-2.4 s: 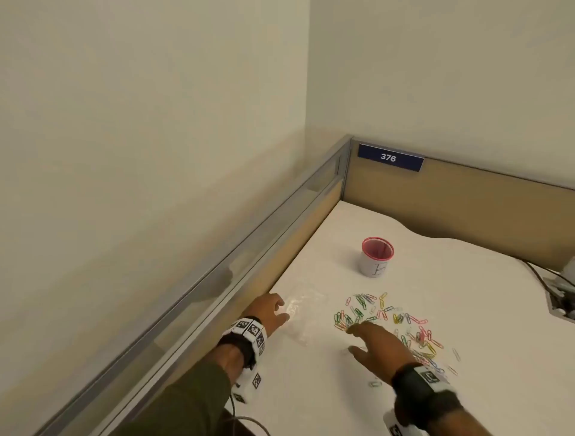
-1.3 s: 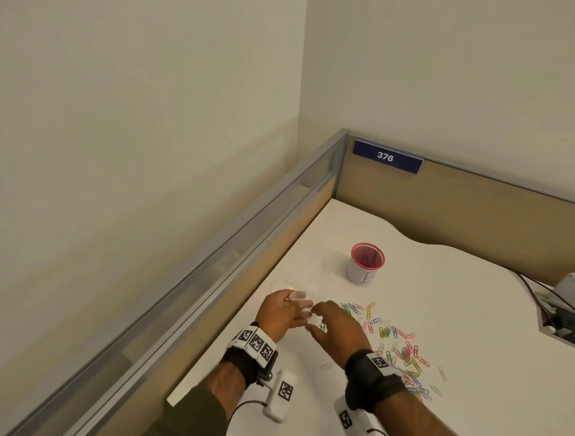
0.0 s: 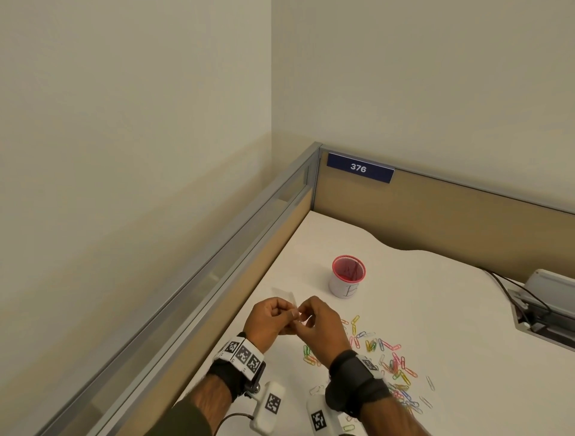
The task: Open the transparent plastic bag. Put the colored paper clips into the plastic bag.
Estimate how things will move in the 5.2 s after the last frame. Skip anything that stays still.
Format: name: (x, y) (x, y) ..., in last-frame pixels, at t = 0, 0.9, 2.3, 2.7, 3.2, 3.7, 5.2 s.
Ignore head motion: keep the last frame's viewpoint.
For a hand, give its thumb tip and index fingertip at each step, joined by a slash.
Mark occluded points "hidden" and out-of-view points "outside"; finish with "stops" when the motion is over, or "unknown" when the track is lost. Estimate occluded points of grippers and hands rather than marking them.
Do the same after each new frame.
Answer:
transparent plastic bag: (287, 304) (294, 310) (306, 321) (299, 310) (292, 326) (294, 326) (285, 322)
left hand: (295, 313)/(295, 313) (299, 315)/(298, 322) (304, 336)/(299, 305) (299, 331)/(294, 302) (307, 346)/(305, 309) (312, 349)/(304, 308) (298, 339)/(286, 307)
right hand: (292, 316)/(298, 316) (304, 316)/(302, 324) (315, 315)/(314, 311) (291, 324)/(294, 317) (294, 332)/(289, 334) (291, 331)/(288, 332) (429, 388)/(429, 382)

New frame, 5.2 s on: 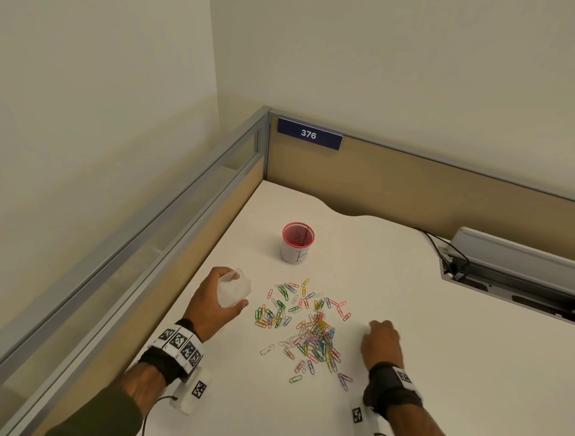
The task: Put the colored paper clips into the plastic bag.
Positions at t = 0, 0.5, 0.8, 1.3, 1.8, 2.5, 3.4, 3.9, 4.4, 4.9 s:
transparent plastic bag: (233, 289) (242, 291) (243, 293) (250, 289) (252, 287) (267, 288) (260, 285) (261, 289) (254, 286) (245, 287)
left hand: (246, 304)/(233, 275) (256, 307)/(243, 276) (257, 311)/(244, 278) (263, 303)/(250, 274) (264, 301)/(252, 272) (284, 301)/(271, 273) (273, 298)/(260, 273) (273, 301)/(262, 275) (267, 297)/(255, 274) (259, 300)/(247, 274)
right hand: (367, 335)/(368, 330) (328, 332)/(335, 317) (317, 328)/(316, 318) (322, 324)/(324, 324) (322, 321)/(318, 324) (276, 269)/(274, 268) (330, 292)/(323, 288) (298, 302)/(291, 299) (338, 319)/(333, 312) (338, 350)/(345, 337)

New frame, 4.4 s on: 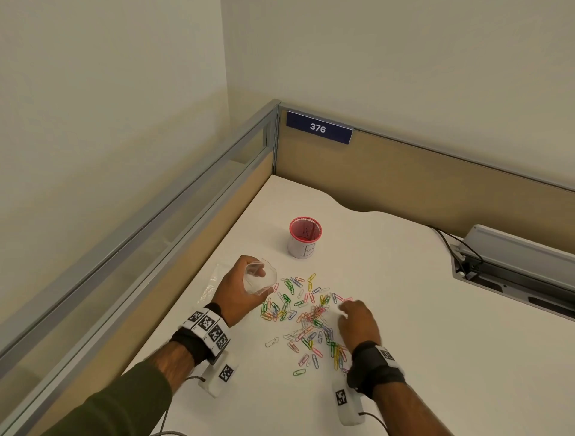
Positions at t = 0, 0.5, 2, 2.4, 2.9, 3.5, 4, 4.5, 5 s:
transparent plastic bag: (259, 278) (250, 278) (255, 274) (267, 275) (267, 276) (245, 273) (250, 269) (251, 267) (265, 266)
colored paper clips: (305, 319) (305, 319) (305, 319) (305, 319) (305, 319) (305, 319) (296, 310) stops
left hand: (271, 289)/(260, 266) (263, 292)/(252, 266) (269, 286)/(256, 262) (282, 288)/(270, 261) (280, 288)/(269, 263) (259, 283)/(245, 262) (263, 280)/(250, 259) (265, 278)/(252, 257) (277, 277)/(264, 256)
right hand: (344, 313)/(339, 306) (342, 345)/(350, 332) (328, 306)/(329, 306) (281, 265)/(280, 265) (287, 255)/(283, 252) (334, 311)/(328, 303) (310, 313)/(310, 308) (325, 302)/(321, 305) (285, 250)/(282, 248)

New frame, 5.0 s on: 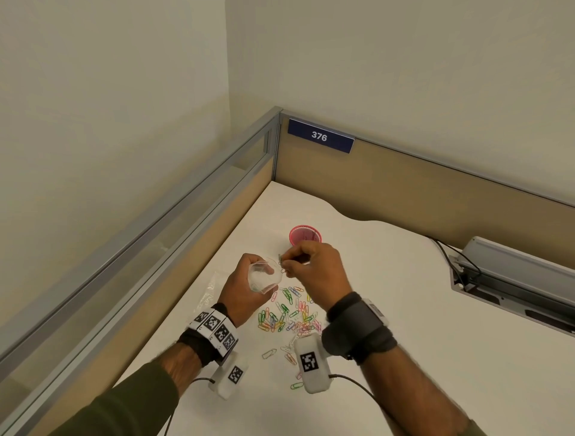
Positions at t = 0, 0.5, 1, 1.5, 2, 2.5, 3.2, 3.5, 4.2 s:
transparent plastic bag: (264, 277) (264, 278) (246, 276) (249, 271) (251, 272) (256, 273) (263, 277) (263, 275) (234, 264)
left hand: (276, 288)/(264, 266) (276, 289)/(264, 266) (258, 287)/(251, 260) (262, 282)/(253, 261) (264, 281)/(255, 262) (267, 282)/(259, 263) (277, 287)/(269, 267) (276, 287)/(266, 266) (248, 273)/(238, 253)
right hand: (286, 262)/(282, 260) (288, 258)/(283, 256) (318, 359)/(331, 344) (306, 344)/(310, 315) (309, 325)/(308, 324) (322, 306)/(321, 307) (263, 265)/(262, 265) (285, 253)/(280, 251) (311, 312)/(304, 290)

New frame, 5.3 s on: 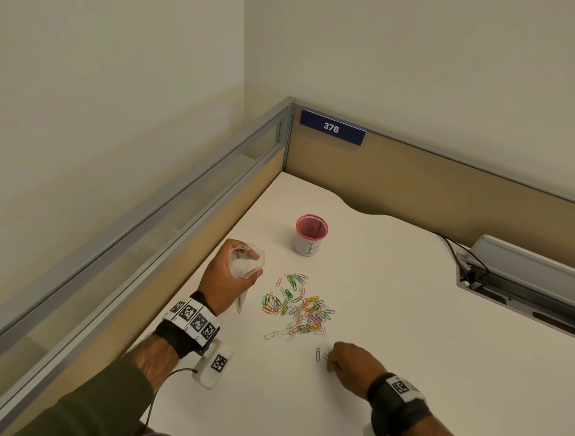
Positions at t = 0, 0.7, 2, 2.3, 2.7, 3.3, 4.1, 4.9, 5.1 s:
transparent plastic bag: (245, 263) (242, 264) (261, 258) (270, 260) (264, 257) (254, 255) (260, 254) (270, 258) (271, 257)
colored paper clips: (301, 310) (294, 309) (293, 301) stops
left hand: (260, 272)/(249, 252) (258, 274)/(247, 253) (274, 269)/(264, 248) (284, 269)/(275, 249) (276, 268)/(267, 249) (267, 265)/(259, 246) (273, 263)/(263, 245) (285, 267)/(277, 248) (284, 267)/(276, 248)
right hand: (336, 358)/(329, 363) (328, 318)/(318, 315) (319, 274)/(319, 271) (279, 251)/(275, 247) (322, 270)/(319, 262) (303, 332)/(314, 309) (321, 302)/(320, 302) (274, 247)/(273, 242) (286, 240)/(281, 237)

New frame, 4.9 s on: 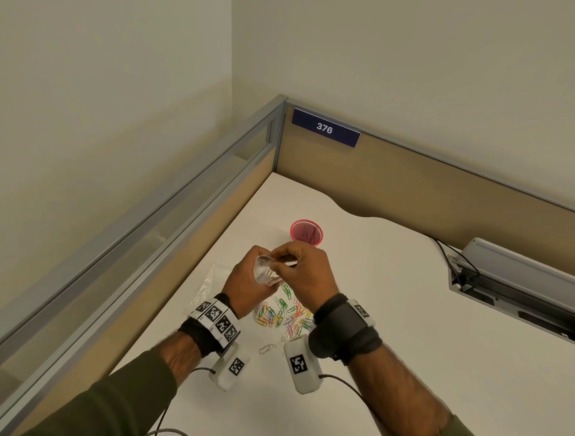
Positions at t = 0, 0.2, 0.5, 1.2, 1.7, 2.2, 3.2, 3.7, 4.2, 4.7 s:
transparent plastic bag: (266, 271) (267, 270) (254, 267) (234, 258) (237, 257) (237, 261) (239, 264) (249, 268) (251, 271) (238, 266)
colored paper clips: (284, 315) (284, 315) (284, 315) (280, 311) (269, 313) (287, 322) (288, 317) stops
left hand: (282, 280)/(273, 259) (280, 280)/(272, 260) (269, 276)/(260, 257) (248, 267)/(240, 248) (251, 266)/(241, 246) (253, 269)/(242, 250) (253, 273)/(243, 253) (263, 278)/(253, 258) (267, 279)/(257, 259) (253, 274)/(243, 254)
right hand: (271, 262)/(269, 256) (284, 254)/(279, 251) (315, 279)/(309, 273) (293, 301)/(286, 290) (273, 311)/(267, 300) (298, 312)/(295, 314) (309, 299)/(304, 298) (279, 256)/(276, 249) (261, 252)/(256, 251) (320, 319)/(317, 313)

